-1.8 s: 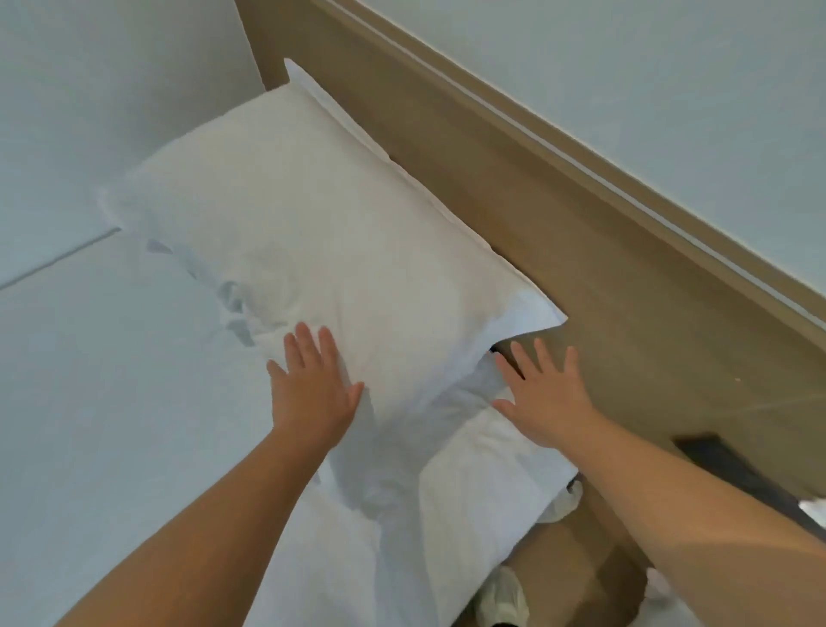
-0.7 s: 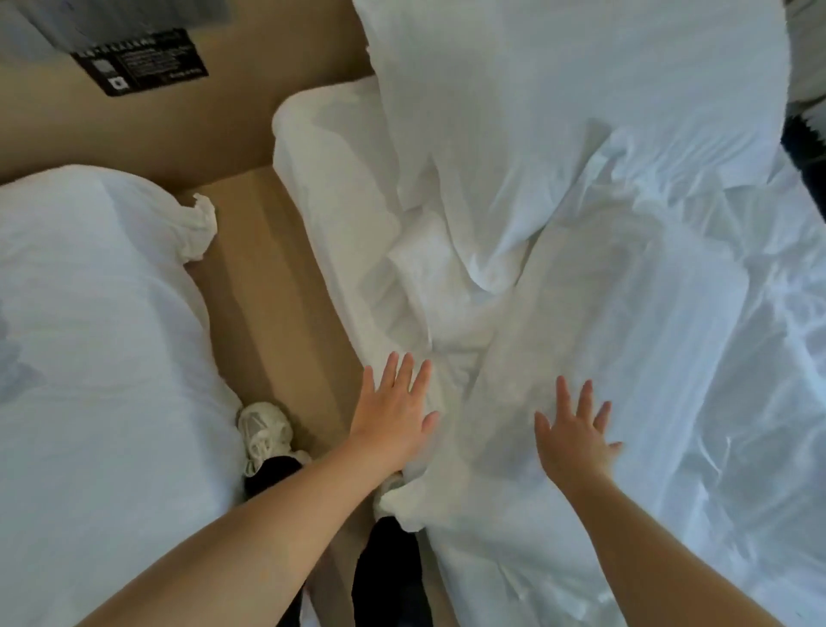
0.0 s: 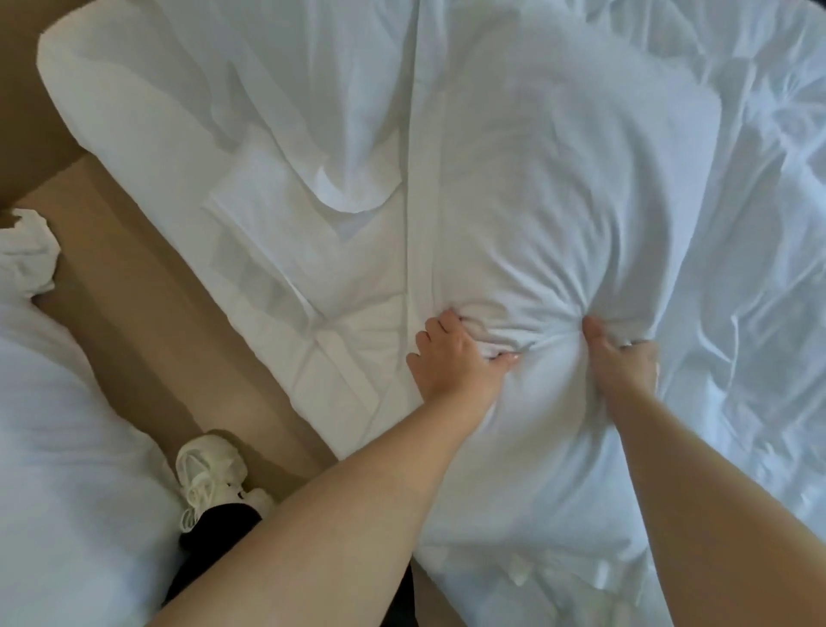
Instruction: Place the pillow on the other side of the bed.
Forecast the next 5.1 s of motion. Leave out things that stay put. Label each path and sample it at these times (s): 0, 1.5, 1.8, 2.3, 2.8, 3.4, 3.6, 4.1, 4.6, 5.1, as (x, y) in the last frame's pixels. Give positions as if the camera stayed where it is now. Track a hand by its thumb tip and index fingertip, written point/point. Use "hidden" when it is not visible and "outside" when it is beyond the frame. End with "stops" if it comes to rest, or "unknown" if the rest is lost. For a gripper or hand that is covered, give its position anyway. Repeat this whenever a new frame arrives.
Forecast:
white pillow: (549, 291) hidden hidden hidden hidden hidden hidden outside outside hidden

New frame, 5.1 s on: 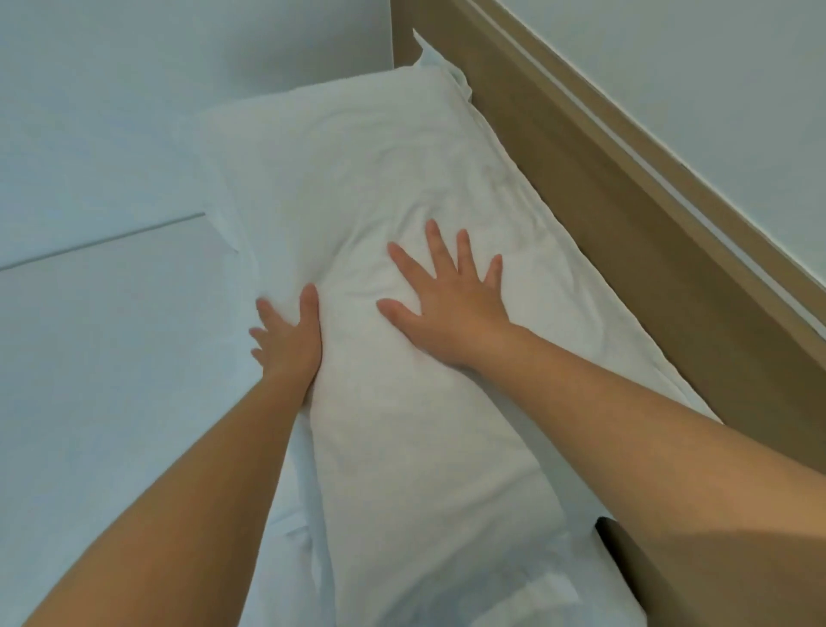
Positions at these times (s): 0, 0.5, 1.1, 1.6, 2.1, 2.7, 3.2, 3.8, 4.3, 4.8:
white pillow: (432, 304) (433, 312) (446, 276) stops
left hand: (307, 289)/(260, 301) (293, 365)/(310, 365) (159, 564)/(166, 472) outside unknown
right hand: (383, 293)/(396, 235) (339, 346)/(348, 281) outside/(332, 537) outside unknown

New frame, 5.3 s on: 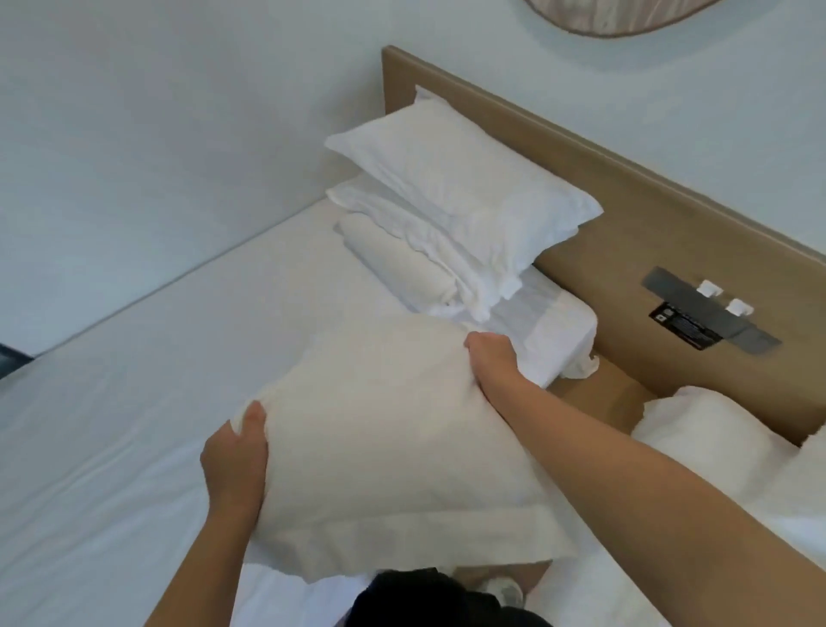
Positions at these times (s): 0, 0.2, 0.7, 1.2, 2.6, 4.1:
white pillow: (394, 440) (345, 400) (345, 363) (345, 363) hidden hidden
white pillow: (800, 491) (800, 491) (800, 491) (800, 491) outside (382, 290)
left hand: (254, 404)/(261, 442) (192, 405)/(213, 439) (356, 383)/(326, 366) (699, 382)/(685, 352) outside (286, 269)/(272, 289)
right hand: (472, 344)/(469, 353) (408, 292)/(405, 297) (492, 354)/(497, 335) outside outside (490, 254)/(484, 271)

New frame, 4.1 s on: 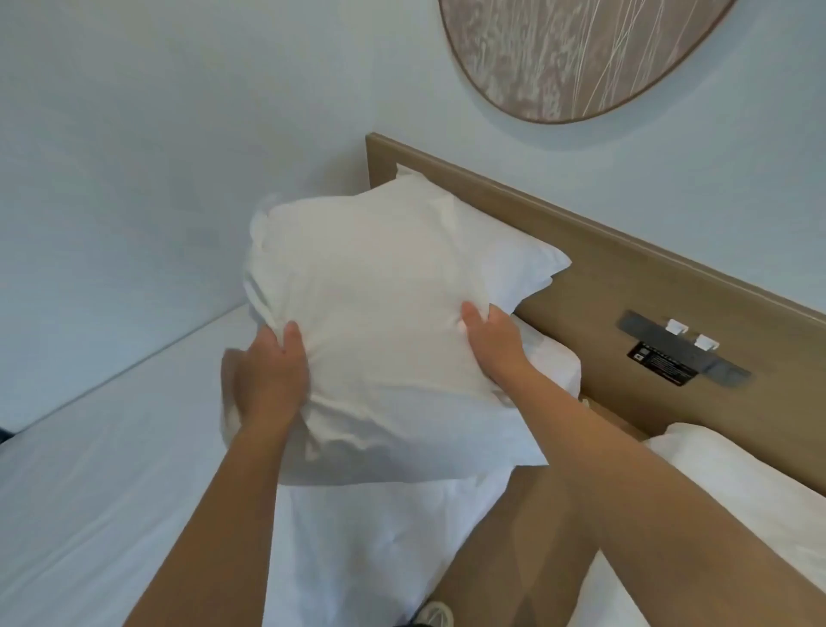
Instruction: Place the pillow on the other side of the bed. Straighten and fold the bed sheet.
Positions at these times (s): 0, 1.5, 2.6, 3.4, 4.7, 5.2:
left hand: (288, 324)/(273, 344) outside outside (783, 618)/outside (694, 540)/(732, 559) outside
right hand: (467, 303)/(464, 319) outside (809, 603)/outside outside (675, 610)/outside outside

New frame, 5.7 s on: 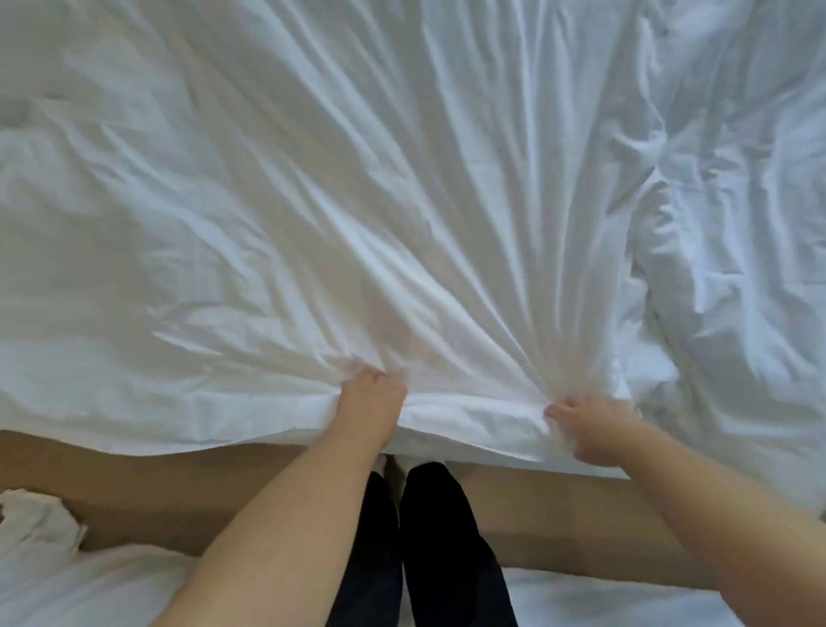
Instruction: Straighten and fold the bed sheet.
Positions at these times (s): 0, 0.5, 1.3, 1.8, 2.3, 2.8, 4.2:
white bed sheet (duvet): (413, 194) (500, 214) (694, 249) (792, 230) outside outside (820, 88)
left hand: (370, 411)/(396, 380) (523, 418)/(536, 378) (751, 448)/(752, 368) outside/(824, 406) outside (814, 445)/outside outside
right hand: (576, 439)/(550, 416) (681, 396)/(702, 338) (824, 355)/(797, 367) outside outside outside outside

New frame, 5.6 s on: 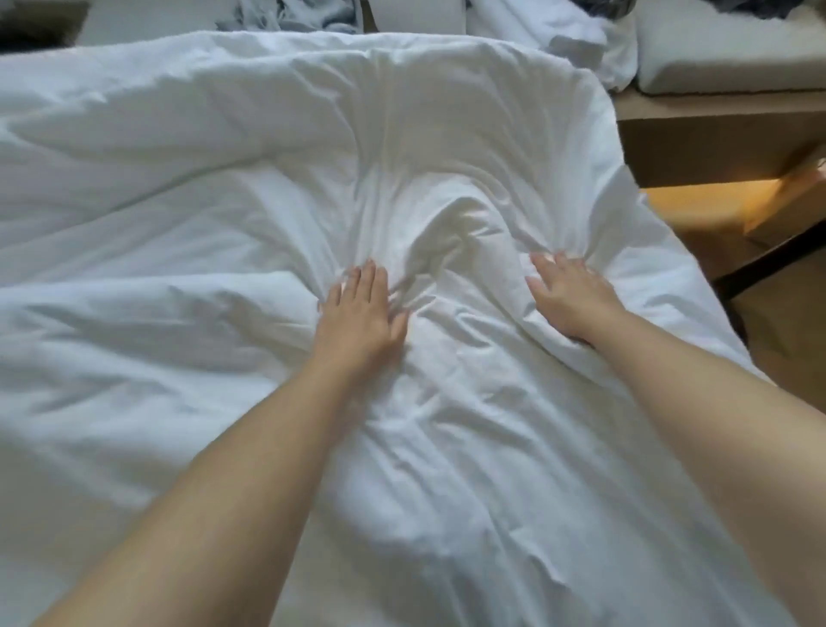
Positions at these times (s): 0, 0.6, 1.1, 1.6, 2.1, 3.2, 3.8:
white bed sheet (duvet): (297, 284) (220, 571) outside outside (107, 267) outside (269, 530)
left hand: (399, 309)/(379, 265) outside/(349, 605) outside outside (59, 608)/(46, 463) outside outside
right hand: (530, 277)/(535, 255) outside/(571, 593) outside outside (730, 475)/(700, 332) outside outside

